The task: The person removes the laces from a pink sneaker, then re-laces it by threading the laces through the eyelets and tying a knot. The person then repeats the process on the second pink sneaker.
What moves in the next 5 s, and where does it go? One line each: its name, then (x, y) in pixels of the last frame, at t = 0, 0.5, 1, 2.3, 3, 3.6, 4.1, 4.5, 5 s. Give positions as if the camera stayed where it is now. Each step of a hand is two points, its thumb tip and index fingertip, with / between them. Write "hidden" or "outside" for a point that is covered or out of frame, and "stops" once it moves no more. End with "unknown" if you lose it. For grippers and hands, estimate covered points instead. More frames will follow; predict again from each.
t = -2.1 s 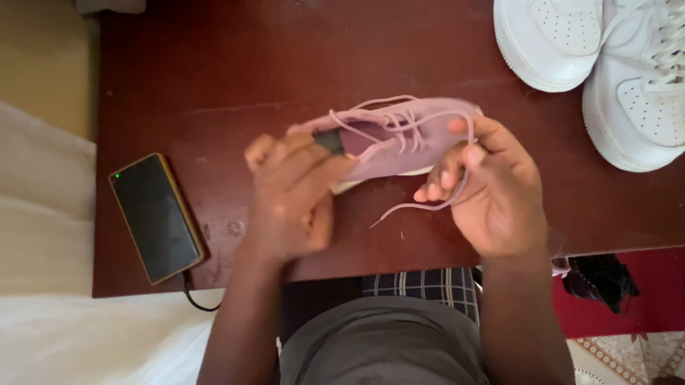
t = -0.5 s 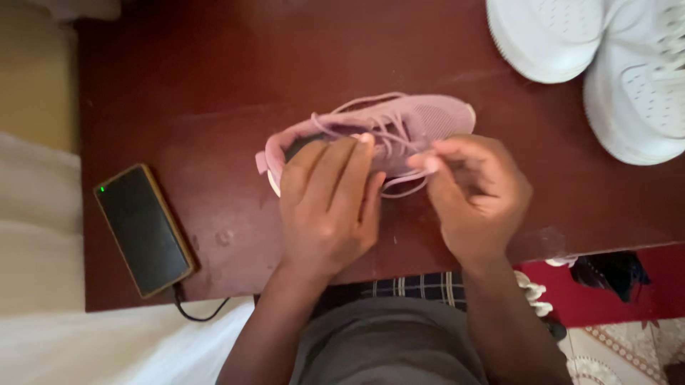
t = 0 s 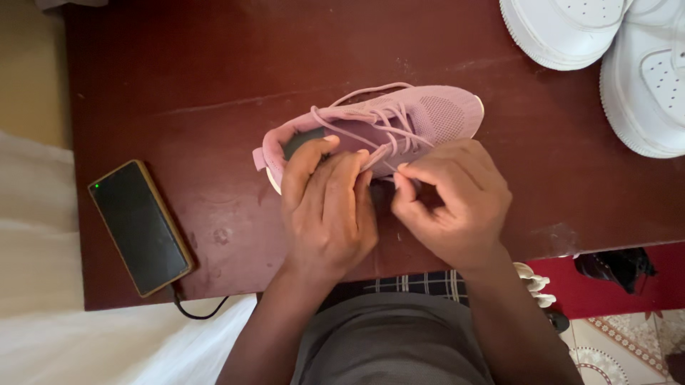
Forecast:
pink sneaker: (370, 134) (373, 136) (372, 138) (374, 148) (368, 149) (373, 151) (372, 151) (373, 153) (359, 173)
pink shoelace: (394, 133) (393, 134) (392, 136) (386, 154) (377, 148) (392, 143) (395, 139) (402, 136) (366, 179)
left hand: (362, 168)/(358, 151) (365, 172)/(365, 155) (364, 176)/(369, 161) (357, 190)/(375, 172) (350, 187)/(373, 174) (355, 189)/(373, 173) (352, 191)/(369, 174) (350, 192)/(367, 178) (320, 195)/(344, 183)
right hand: (401, 175)/(410, 168) (383, 175)/(390, 170) (385, 173)/(393, 163) (399, 176)/(392, 162) (403, 157)/(381, 148) (431, 126)/(404, 111) (434, 104)/(423, 104) (455, 88)/(435, 85) (357, 154)/(377, 135)

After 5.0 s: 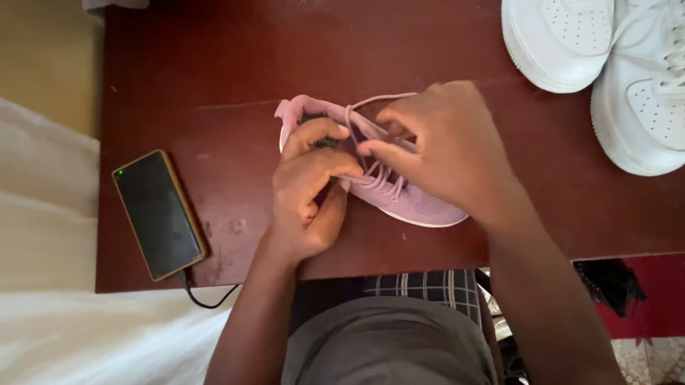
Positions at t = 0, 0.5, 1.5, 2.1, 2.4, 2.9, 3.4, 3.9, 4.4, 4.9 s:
pink shoelace: (377, 171) (385, 165) (382, 143) (394, 145) (395, 144) (385, 137) (389, 157) (388, 144) (388, 150) (406, 153)
left hand: (333, 185)/(357, 171) (331, 152)/(352, 131) (362, 158)/(358, 140) (369, 156)/(381, 139) (367, 159)/(377, 139) (349, 130)/(346, 114) (394, 160)/(387, 135) (365, 149)/(357, 133) (376, 151)/(374, 143) (365, 140)/(374, 129)
right hand: (370, 147)/(388, 131) (378, 145)/(398, 129) (398, 116)/(405, 107) (404, 97)/(406, 86) (419, 101)/(422, 97) (433, 127)/(433, 104) (406, 154)/(402, 138) (431, 115)/(426, 98) (402, 137)/(401, 115) (486, 103)/(497, 89)

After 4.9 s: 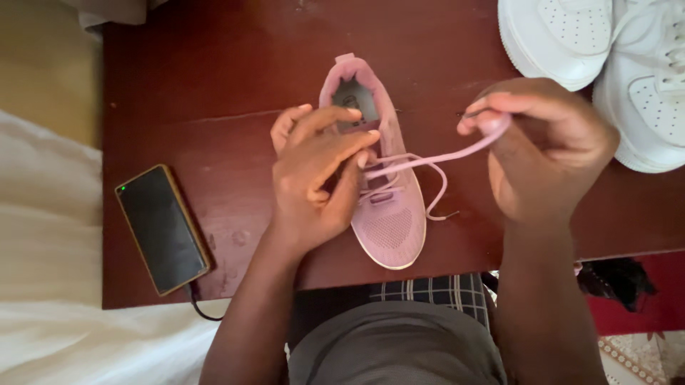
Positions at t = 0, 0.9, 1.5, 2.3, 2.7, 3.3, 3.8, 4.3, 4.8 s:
pink shoelace: (405, 165) (408, 179) (411, 178) (394, 183) (390, 186) (381, 171) (375, 166) (387, 178) (373, 159)
left hand: (362, 152)/(372, 141) (365, 161)/(378, 144) (394, 151)/(385, 133) (385, 164)/(397, 152) (391, 168)/(396, 155) (377, 120)/(375, 113) (337, 133)/(351, 97) (383, 160)/(399, 148) (326, 112)/(324, 100)
right hand: (484, 113)/(495, 99) (412, 147)/(414, 136) (424, 139)/(425, 130) (425, 177)/(427, 171) (412, 174)/(419, 168) (416, 156)/(417, 137) (414, 158)/(414, 137) (414, 161)/(413, 142) (419, 160)/(419, 141)

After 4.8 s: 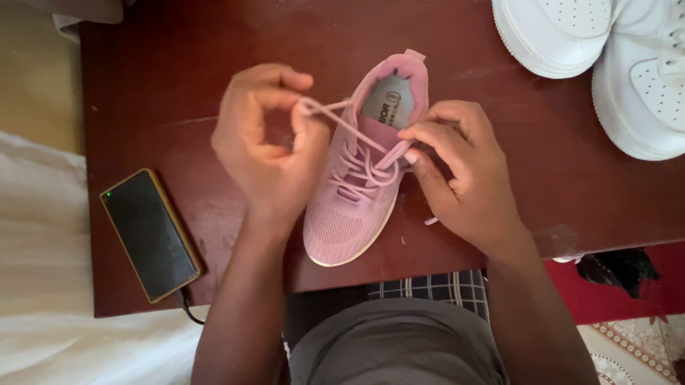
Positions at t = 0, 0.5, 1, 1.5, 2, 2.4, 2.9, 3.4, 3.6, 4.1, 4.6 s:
pink sneaker: (363, 161) (364, 163) (363, 160) (362, 158) (362, 158) (362, 157) (361, 158) (372, 164) (384, 166) stops
pink shoelace: (359, 155) (377, 170) (365, 159) (367, 159) (366, 157) (366, 147) (366, 149) (366, 157) (380, 176) stops
left hand: (308, 109)/(304, 97) (364, 153)/(381, 148) (347, 109)/(354, 92) (344, 106)/(347, 96) (332, 100)/(337, 97) (321, 99)/(329, 102) (310, 103)/(316, 87) (337, 185)/(321, 130) (342, 193)/(328, 135) (381, 128)/(374, 116) (379, 128)/(374, 131)
right hand: (408, 154)/(406, 134) (406, 155)/(404, 136) (407, 152)/(407, 134) (391, 177)/(408, 165) (426, 167)/(433, 167) (454, 135)/(454, 129) (453, 148)/(456, 144) (426, 134)/(422, 116) (419, 128)/(416, 102) (434, 120)/(405, 101) (441, 129)/(407, 108)

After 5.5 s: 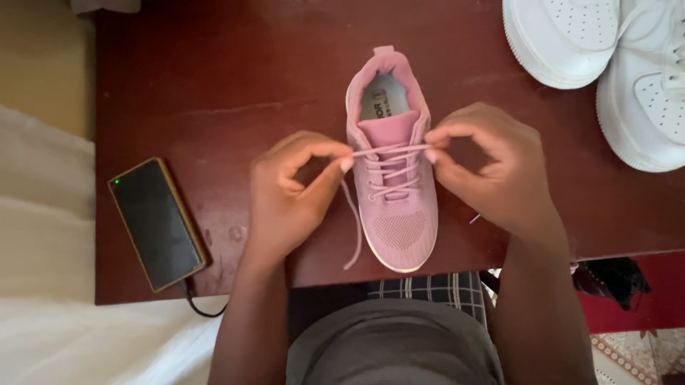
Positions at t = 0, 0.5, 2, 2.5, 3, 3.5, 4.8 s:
pink shoelace: (391, 163) (395, 156) (403, 168) (396, 160) (404, 171) (396, 166) (400, 174)
left hand: (350, 159)/(347, 152) (338, 155)/(339, 149) (398, 175)/(408, 161) (360, 148)/(365, 157) (396, 178)/(405, 170) (372, 156)/(379, 155) (392, 176)/(396, 181)
right hand: (428, 155)/(435, 137) (468, 130)/(476, 118) (433, 160)/(443, 144) (440, 157)/(447, 143) (422, 168)/(434, 155) (429, 165)/(445, 153) (410, 191)/(410, 160)

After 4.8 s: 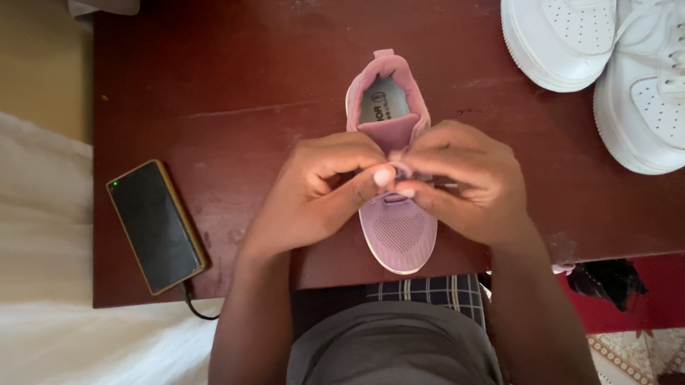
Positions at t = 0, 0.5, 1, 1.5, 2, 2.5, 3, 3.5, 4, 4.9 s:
pink sneaker: (392, 163) (392, 163) (392, 163) (392, 163) (392, 163) (390, 163) (386, 154) (386, 143) (382, 156) (380, 155)
pink shoelace: (397, 174) (418, 149) (466, 147) (428, 157) (383, 140) (346, 138) (364, 160) (363, 154) (375, 150) (377, 167)
left hand: (389, 177)/(394, 181) (375, 153)/(384, 115) (434, 129)/(495, 90) (427, 123)/(445, 97) (250, 69)/(259, 58) (189, 65)/(198, 44) (329, 145)/(328, 137) (347, 145)/(342, 121) (328, 140)/(337, 118) (359, 142)/(343, 146)
right hand: (407, 191)/(407, 160) (479, 139)/(488, 127) (522, 147)/(533, 115) (464, 162)/(462, 105) (469, 114)/(468, 98) (372, 135)/(364, 115) (366, 138)/(354, 116) (379, 152)/(359, 121) (402, 117)/(389, 103) (379, 127)/(359, 117)

